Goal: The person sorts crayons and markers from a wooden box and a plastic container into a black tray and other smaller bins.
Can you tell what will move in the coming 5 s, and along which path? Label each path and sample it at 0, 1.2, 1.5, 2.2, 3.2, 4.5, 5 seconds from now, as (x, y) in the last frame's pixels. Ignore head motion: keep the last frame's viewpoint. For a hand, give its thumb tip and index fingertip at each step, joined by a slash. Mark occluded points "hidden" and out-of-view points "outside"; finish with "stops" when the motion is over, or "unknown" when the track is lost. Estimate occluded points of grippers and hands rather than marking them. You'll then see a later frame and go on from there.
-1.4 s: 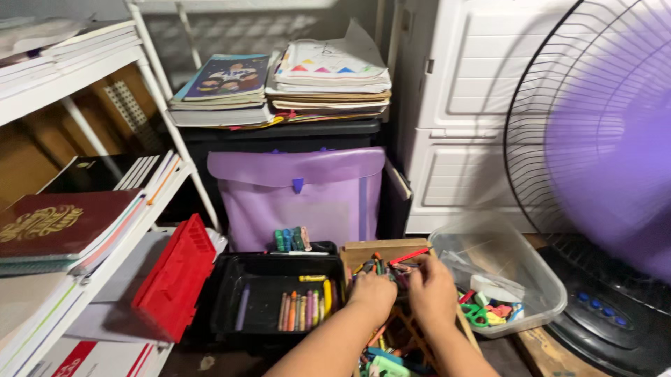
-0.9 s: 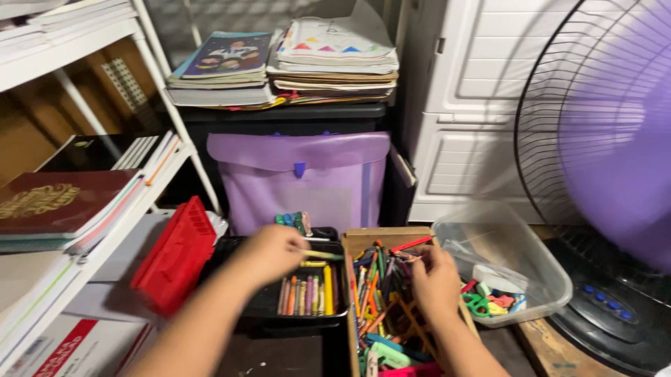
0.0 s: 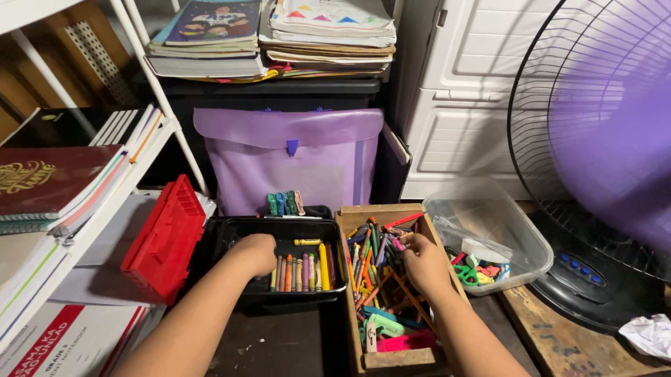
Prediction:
yellow pencil: hidden (388, 253) (363, 250) (202, 233) hidden hidden hidden
left hand: (263, 265)/(268, 259) (380, 282)/(386, 252) (362, 259)/(366, 248) (212, 200)/(203, 207) (316, 222)/(314, 195) (375, 241)/(363, 226) (379, 240)/(377, 224)
right hand: (409, 251)/(405, 241) (405, 234)/(400, 225) (396, 237)/(386, 234) (398, 241)/(393, 246) (398, 245)/(400, 238) (381, 271)/(391, 243) (401, 237)/(392, 230)

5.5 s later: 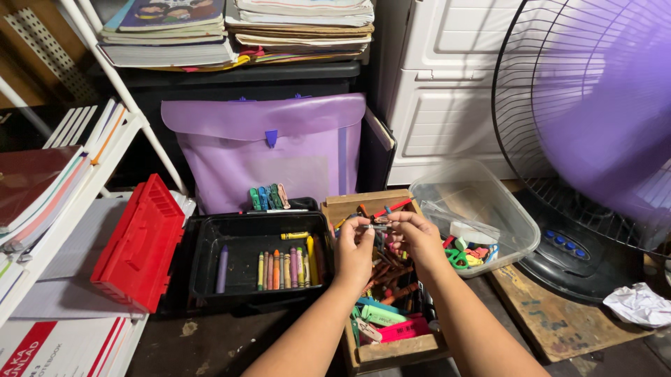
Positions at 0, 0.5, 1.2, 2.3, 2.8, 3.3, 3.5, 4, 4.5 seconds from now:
gray crayon: (379, 226) (351, 226) (300, 244) (255, 282) stops
blue crayon: hidden hidden (399, 208) (382, 215) (370, 239) (284, 268) (250, 279) stops
left hand: (373, 231)/(369, 224) (336, 219)/(333, 213) (300, 252)/(304, 241) (253, 258)/(254, 250) (359, 250)/(360, 236) (283, 256)/(300, 219) (248, 253)/(260, 231) (234, 254)/(241, 249) (231, 250)/(234, 248)
right hand: (396, 225)/(390, 219) (402, 218)/(393, 217) (395, 229)/(390, 224) (386, 234)/(383, 219) (374, 244)/(372, 234) (384, 235)/(379, 230) (390, 232)/(385, 229) stops

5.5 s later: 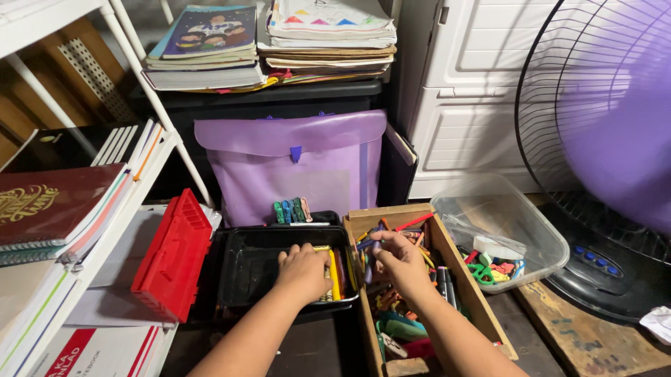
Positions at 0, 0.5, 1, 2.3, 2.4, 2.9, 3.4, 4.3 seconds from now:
thick purple crayon: (366, 244) (339, 243) (328, 254) (337, 271) stops
left hand: (328, 285)/(328, 265) (320, 285)/(319, 263) (313, 281)/(315, 265) (396, 284)/(410, 264) (399, 286)/(408, 263) (388, 282)/(398, 247) (389, 283)/(387, 235) (391, 262)/(393, 239)
right hand: (374, 250)/(371, 236) (337, 265)/(334, 247) (338, 276)/(320, 263) (438, 270)/(437, 270) (435, 275)/(435, 273) (430, 269)/(420, 262) (401, 286)/(400, 266) (407, 272)/(411, 264)

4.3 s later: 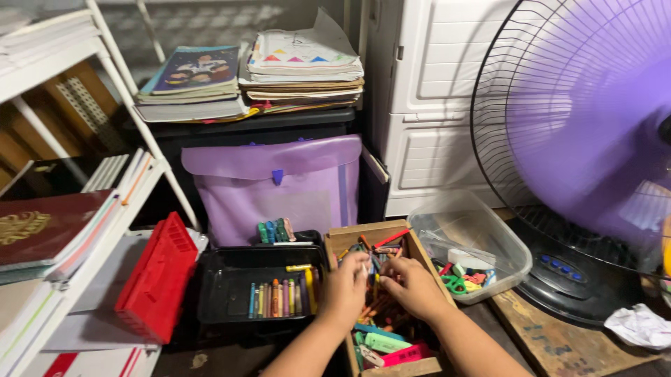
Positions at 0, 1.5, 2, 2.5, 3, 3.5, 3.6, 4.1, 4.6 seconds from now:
white crayon: (365, 268) (270, 297) stops
yellow crayon: hidden (373, 270) (305, 292) (245, 311) (252, 301) stops
left hand: (366, 273)/(367, 251) (372, 283)/(372, 268) (281, 261)/(279, 229) (242, 289)/(252, 275) (319, 277)/(324, 253) (360, 297)/(364, 268) (360, 297)/(363, 268) (362, 285)/(358, 275) (359, 287)/(356, 279)
right hand: (382, 282)/(386, 275) (378, 276)/(376, 268) (375, 278)/(377, 266) (378, 276)/(380, 269) (390, 298)/(381, 287) (389, 294)/(381, 284) (389, 293)/(380, 285) (372, 290)/(364, 278) (370, 287)/(369, 274)

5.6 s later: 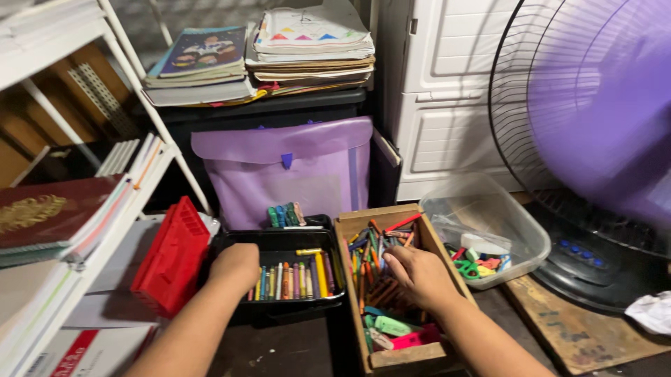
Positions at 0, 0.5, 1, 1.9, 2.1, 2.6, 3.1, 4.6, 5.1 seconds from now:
dark brown crayon: hidden hidden (354, 267) hidden hidden hidden (247, 283) stops
left hand: (246, 267)/(250, 264) (313, 257)/(309, 237) (352, 280)/(361, 266) (265, 242)/(273, 221) (253, 260)/(256, 257) (249, 269)/(251, 271) (344, 264)/(351, 247) (239, 264)/(242, 260) (304, 261)/(297, 245)
right hand: (387, 259)/(389, 259) (388, 273)/(382, 265) (387, 282)/(378, 273) (387, 269)/(383, 261) (391, 272)/(386, 265) (396, 281)/(383, 273) (386, 295)/(380, 288) (395, 282)/(388, 278) (391, 293)/(386, 287)

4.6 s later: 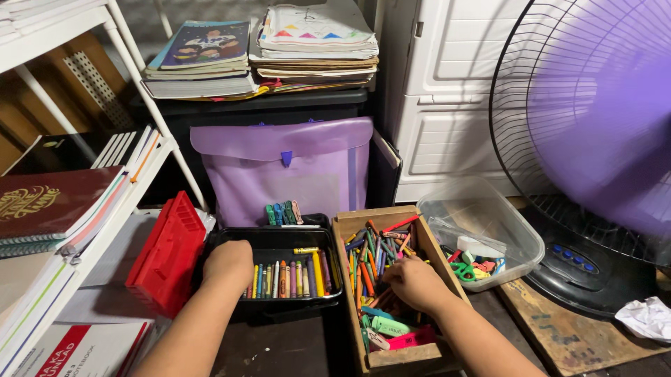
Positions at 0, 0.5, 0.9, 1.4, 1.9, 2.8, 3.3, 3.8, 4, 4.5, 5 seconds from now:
red-orange crayon: hidden hidden (385, 259) hidden hidden (236, 277) (236, 277) (236, 277) hidden hidden hidden
left hand: (238, 261)/(241, 258) (304, 260)/(297, 244) (377, 270)/(383, 262) (329, 254)/(335, 232) (249, 266)/(249, 266) (334, 264)/(342, 252) (376, 269)/(380, 250) (341, 248)/(356, 231) (269, 235)/(276, 230) (242, 262)/(240, 255) (255, 253)/(257, 255)
right hand: (394, 283)/(387, 279) (390, 294)/(384, 288) (391, 261)/(387, 259) (389, 261)/(384, 256) (390, 272)/(390, 266) (396, 292)/(393, 290) (389, 262)/(388, 253) (390, 262)/(393, 245) (385, 266)/(389, 249) (387, 270)/(388, 254) (393, 285)/(380, 274)

